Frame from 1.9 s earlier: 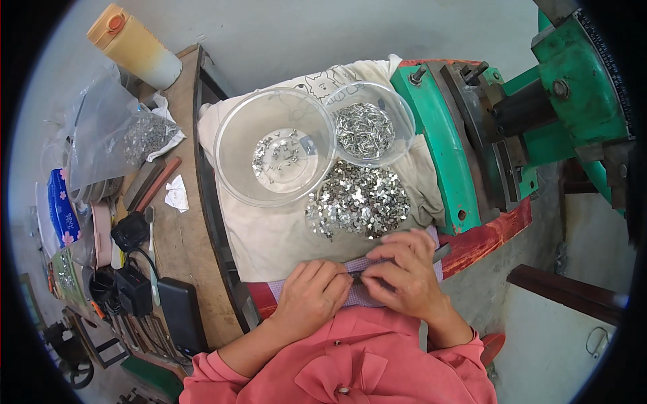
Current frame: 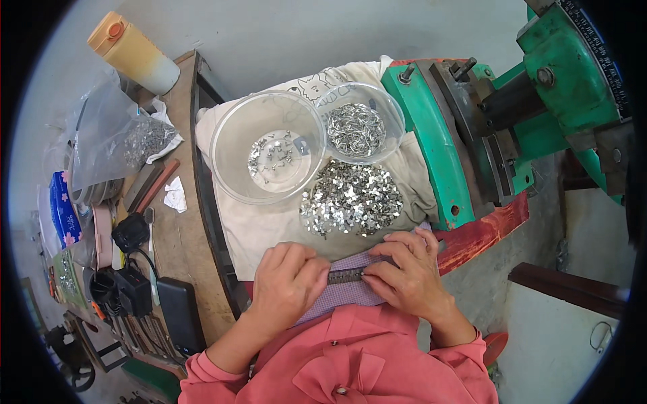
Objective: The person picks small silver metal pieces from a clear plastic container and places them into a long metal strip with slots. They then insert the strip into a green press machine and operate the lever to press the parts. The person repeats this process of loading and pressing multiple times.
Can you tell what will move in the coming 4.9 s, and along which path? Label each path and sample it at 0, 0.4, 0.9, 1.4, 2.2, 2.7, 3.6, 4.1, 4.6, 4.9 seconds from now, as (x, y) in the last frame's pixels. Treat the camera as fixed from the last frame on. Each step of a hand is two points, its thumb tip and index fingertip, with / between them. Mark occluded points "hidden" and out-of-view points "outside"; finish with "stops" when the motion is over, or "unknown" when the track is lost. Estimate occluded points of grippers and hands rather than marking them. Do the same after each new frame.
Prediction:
left hand: (320, 274)/(323, 269) (339, 283)/(340, 279) (346, 282)/(346, 275) (341, 283)/(340, 277) (339, 283)/(340, 278) (327, 291)/(321, 277) (318, 287)/(314, 280) (322, 289)/(318, 279) (327, 289)/(323, 278) (327, 291)/(324, 278)
right hand: (370, 277)/(373, 271) (360, 243)/(362, 238) (357, 245)/(362, 238) (367, 260)/(371, 254) (369, 280)/(371, 274) (357, 284)/(357, 278) (357, 285)/(358, 279) (360, 283)/(360, 278) (368, 279)/(370, 275) (368, 280)/(370, 273)

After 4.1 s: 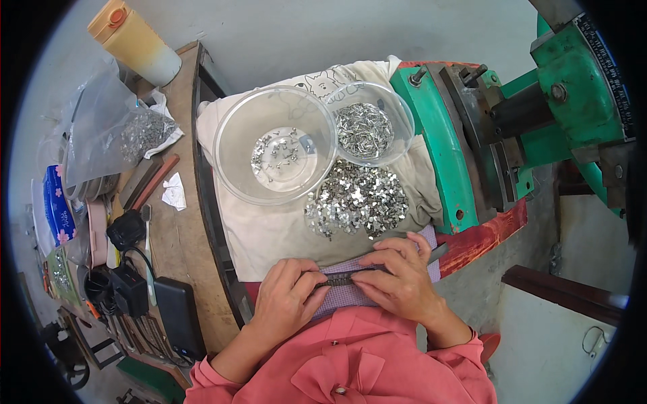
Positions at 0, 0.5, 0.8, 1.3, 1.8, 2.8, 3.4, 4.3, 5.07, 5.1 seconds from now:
slotted dark metal strip: (339, 279) (341, 277) (341, 277) (343, 278) (343, 277) (338, 276) (340, 274) (341, 281) (338, 265) (337, 264)
left hand: (324, 290)/(321, 280) (328, 291)/(326, 280) (329, 292)/(327, 280) (337, 297)/(340, 281) (337, 298)/(342, 280) (312, 293)/(311, 272) (308, 292)/(309, 276) (309, 296)/(307, 278) (305, 280)/(302, 264) (305, 280)/(301, 265)
right hand: (362, 285)/(362, 280) (370, 281)/(372, 276) (370, 281)/(373, 274) (373, 278)/(375, 273) (382, 281)/(385, 276) (381, 277)/(380, 272) (369, 246)/(368, 241) (380, 282)/(380, 277) (373, 267)/(374, 254) (374, 266)/(375, 253)

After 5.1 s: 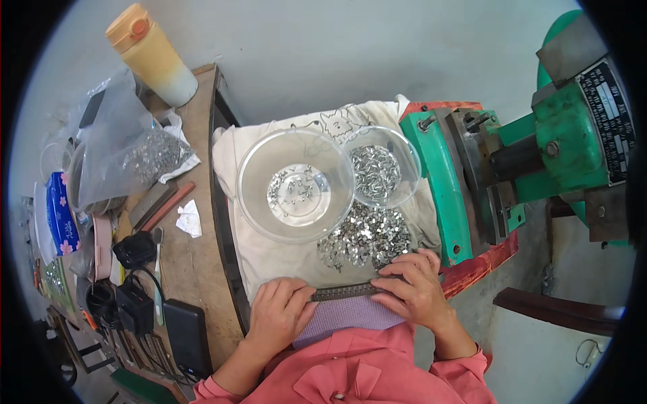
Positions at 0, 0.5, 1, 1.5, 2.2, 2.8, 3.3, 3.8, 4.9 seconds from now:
bunch of small silver metal pins: hidden hidden hidden hidden (345, 166) (378, 159) (389, 152) (388, 158) (395, 151)
left hand: (313, 305)/(311, 292) (316, 311)/(335, 293) (315, 310)/(329, 289) (311, 309)/(334, 292) (315, 312)/(323, 290) (363, 202)/(361, 180) (389, 162)/(382, 151) (381, 158)/(378, 155) (372, 169)/(368, 151)
right hand: (378, 294)/(380, 283) (390, 191)/(392, 182) (358, 162)/(359, 151) (354, 161)/(354, 154) (352, 168)/(355, 162) (375, 161)/(375, 160) (393, 150)/(387, 149) (393, 153)/(379, 153) (396, 142)/(390, 147)

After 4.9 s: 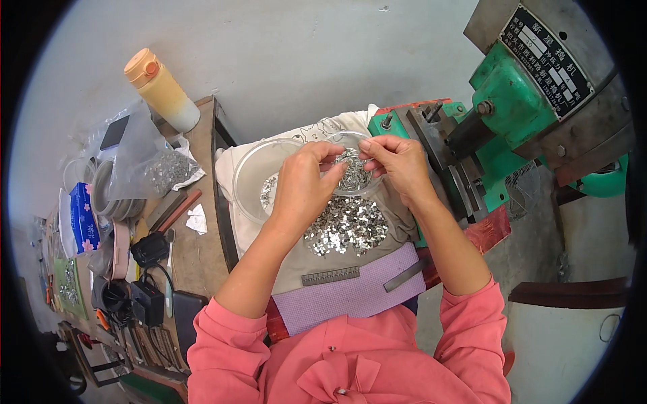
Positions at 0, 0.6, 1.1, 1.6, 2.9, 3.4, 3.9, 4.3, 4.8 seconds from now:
bunch of small silver metal pins: (363, 149) (360, 225) (343, 264) (337, 267) (309, 284) (309, 284) (312, 283) (317, 283) (321, 282)
left hand: (342, 165)/(338, 152) (312, 276)/(311, 260) (308, 298)/(307, 280) (304, 303)/(298, 287) (309, 299)/(301, 288) unknown
right hand: (361, 142)/(359, 147) (360, 218)/(358, 221) (346, 266)/(347, 261) (341, 272)/(340, 264) (311, 286)/(313, 280) (312, 287)/(315, 279) (315, 288)/(319, 279) (320, 287)/(323, 277) (324, 285)/(329, 276)

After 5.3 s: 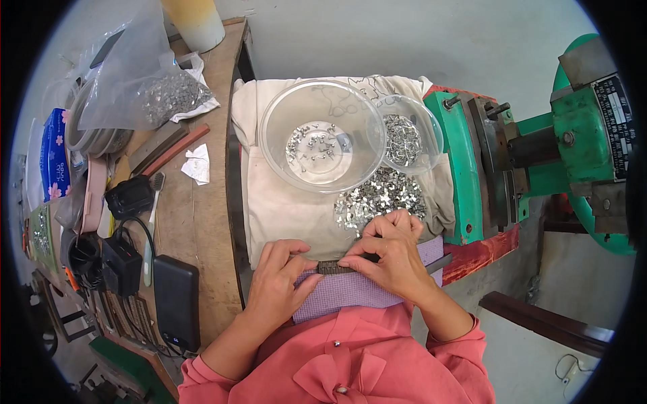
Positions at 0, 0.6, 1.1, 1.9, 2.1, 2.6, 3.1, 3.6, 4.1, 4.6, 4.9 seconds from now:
bunch of small silver metal pins: (341, 262) (339, 262) (345, 262) (353, 262) (354, 261) (360, 259) (358, 260) (357, 261) (352, 262) (364, 260) (361, 260)
right hand: (344, 267)/(352, 256) (342, 266)/(348, 257) (348, 267)/(354, 257) (358, 266)/(363, 257) (358, 265)/(364, 257) (364, 265)/(367, 256) (360, 265)/(364, 258) (358, 266)/(362, 258) (356, 266)/(363, 257) (366, 266)/(372, 256) (366, 265)/(370, 256)

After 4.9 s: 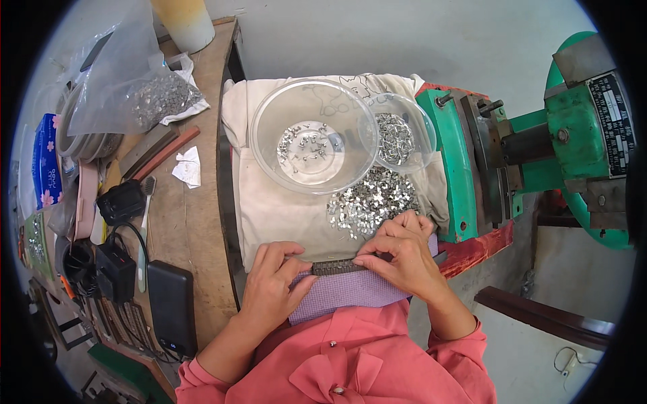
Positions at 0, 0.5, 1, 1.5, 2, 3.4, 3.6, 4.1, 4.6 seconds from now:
bunch of small silver metal pins: (355, 260) (360, 259) (368, 250) hidden hidden hidden hidden hidden hidden
left hand: (309, 282)/(304, 268) (308, 281)/(303, 268) (308, 281)/(302, 268) (305, 283)/(298, 268) (316, 283)/(314, 271) (325, 274)/(326, 267) (326, 275)/(327, 266) (303, 286)/(298, 268) (303, 281)/(299, 265)
right hand: (360, 264)/(364, 255) (367, 263)/(370, 256) (374, 255)/(374, 248) (363, 241)/(366, 237) (377, 256)/(379, 252) (359, 262)/(366, 258) (360, 263)/(366, 258) (410, 289)/(412, 274) (426, 277)/(430, 258)

